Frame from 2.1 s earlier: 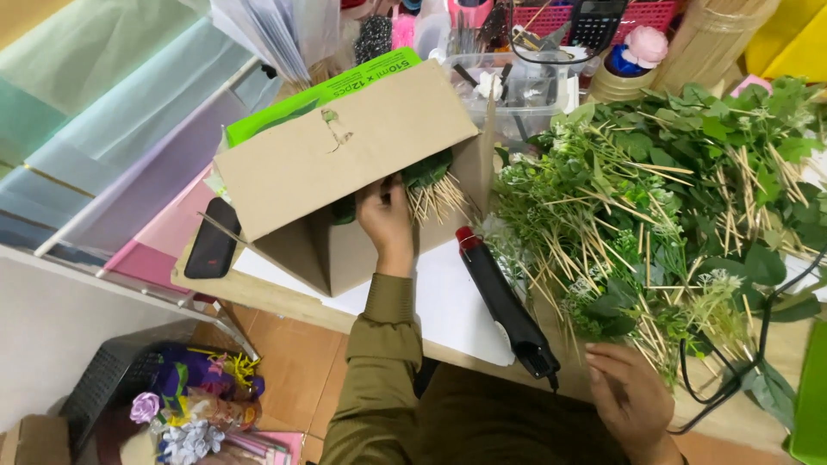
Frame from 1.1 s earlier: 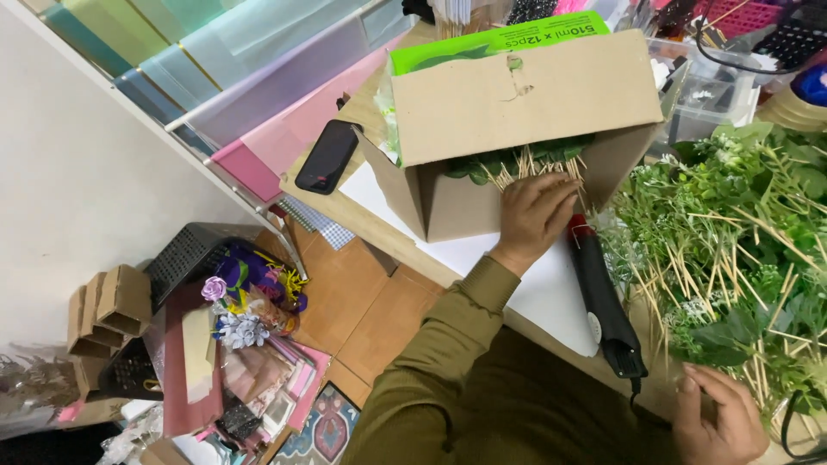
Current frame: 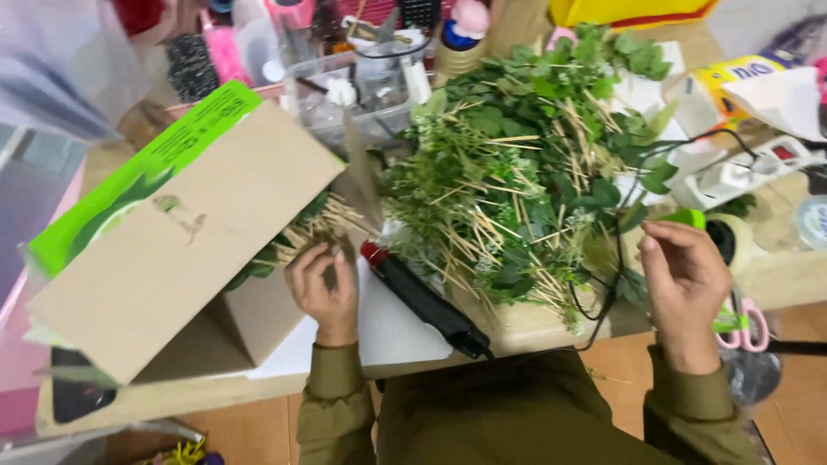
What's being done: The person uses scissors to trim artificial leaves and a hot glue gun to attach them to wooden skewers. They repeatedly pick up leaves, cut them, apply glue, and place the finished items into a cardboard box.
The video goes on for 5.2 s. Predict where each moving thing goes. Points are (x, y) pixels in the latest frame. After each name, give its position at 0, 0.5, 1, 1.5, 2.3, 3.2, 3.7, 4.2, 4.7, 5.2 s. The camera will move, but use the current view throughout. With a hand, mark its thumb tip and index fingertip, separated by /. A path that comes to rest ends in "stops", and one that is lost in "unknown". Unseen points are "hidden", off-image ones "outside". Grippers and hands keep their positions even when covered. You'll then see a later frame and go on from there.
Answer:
black heat gun with red nozzle: (425, 302) (425, 302) (425, 302) (425, 302) (425, 302) (425, 302) (425, 302) (433, 309) (426, 293) (526, 279)
three-leaf sprig on a skewer: hidden hidden hidden hidden hidden (566, 144) (487, 191) (414, 235) (346, 279) (418, 237)
left hand: (336, 253)/(333, 257) (337, 253)/(337, 256) (338, 249)/(338, 254) (339, 249)/(339, 253) (335, 250)/(336, 254) (499, 264)/(483, 235) (491, 241)/(483, 226) (420, 279)/(420, 263) (352, 309)/(353, 295) (395, 267)/(400, 252)
right hand: (648, 238)/(649, 229) (655, 146)/(654, 142) (533, 124)/(532, 116) (527, 124)/(525, 122) (541, 164)/(538, 140) (591, 156)/(608, 134) (521, 246)/(525, 230) (448, 339)/(439, 300) (447, 340)/(442, 283) (552, 353)/(538, 274)

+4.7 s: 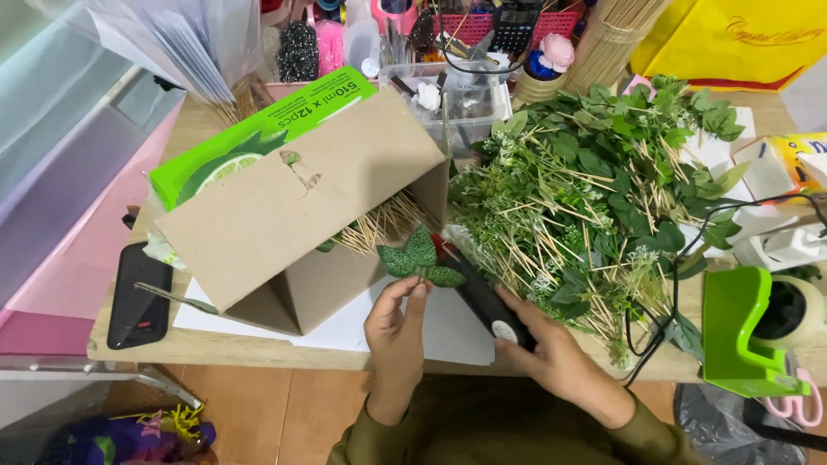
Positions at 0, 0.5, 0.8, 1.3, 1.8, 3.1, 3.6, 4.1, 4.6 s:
black heat gun with red nozzle: (483, 294) (594, 299) (638, 306) (575, 321) (460, 309) (428, 282) (451, 293) (435, 316) (429, 325)
three-leaf sprig on a skewer: (420, 262) (495, 236) (514, 234) (455, 309) (439, 312) (439, 303) stops
left hand: (421, 292)/(422, 279) (468, 260)/(474, 248) (481, 255)/(488, 245) (413, 316)/(432, 311) (406, 317)/(420, 311) (403, 315)/(416, 305) stops
right hand: (498, 343)/(500, 288) (609, 372)/(600, 296) (653, 378)/(635, 305) (638, 357)/(585, 298) (518, 307)/(477, 296) (486, 267)/(459, 272) (507, 289)/(471, 273) (496, 307)/(462, 307) (496, 307)/(474, 310)

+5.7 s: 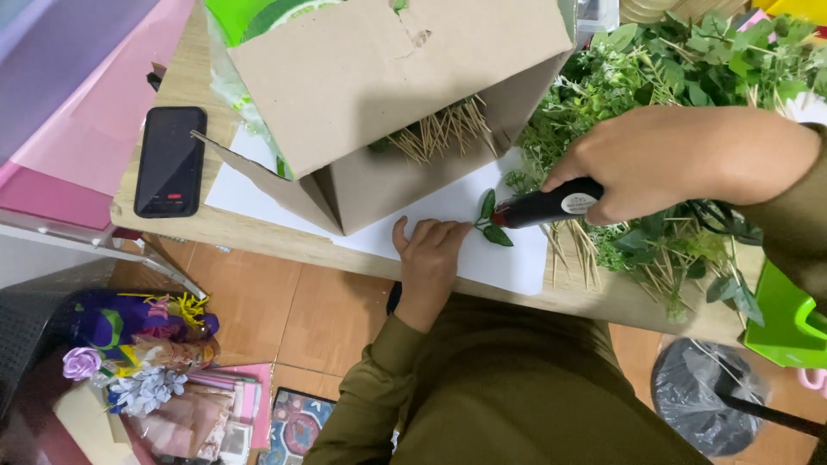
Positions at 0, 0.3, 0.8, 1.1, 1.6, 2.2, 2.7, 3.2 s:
black heat gun with red nozzle: (553, 204) (557, 191) (549, 187) (533, 195) (553, 158) (571, 171) (555, 168) (519, 176)
right hand: (606, 207)/(552, 200) (606, 198)/(553, 181) (597, 187)/(559, 189) (581, 196)/(550, 195) (551, 154)/(564, 159) (586, 172)/(569, 174) (580, 171)/(553, 157) (544, 176)/(537, 178)

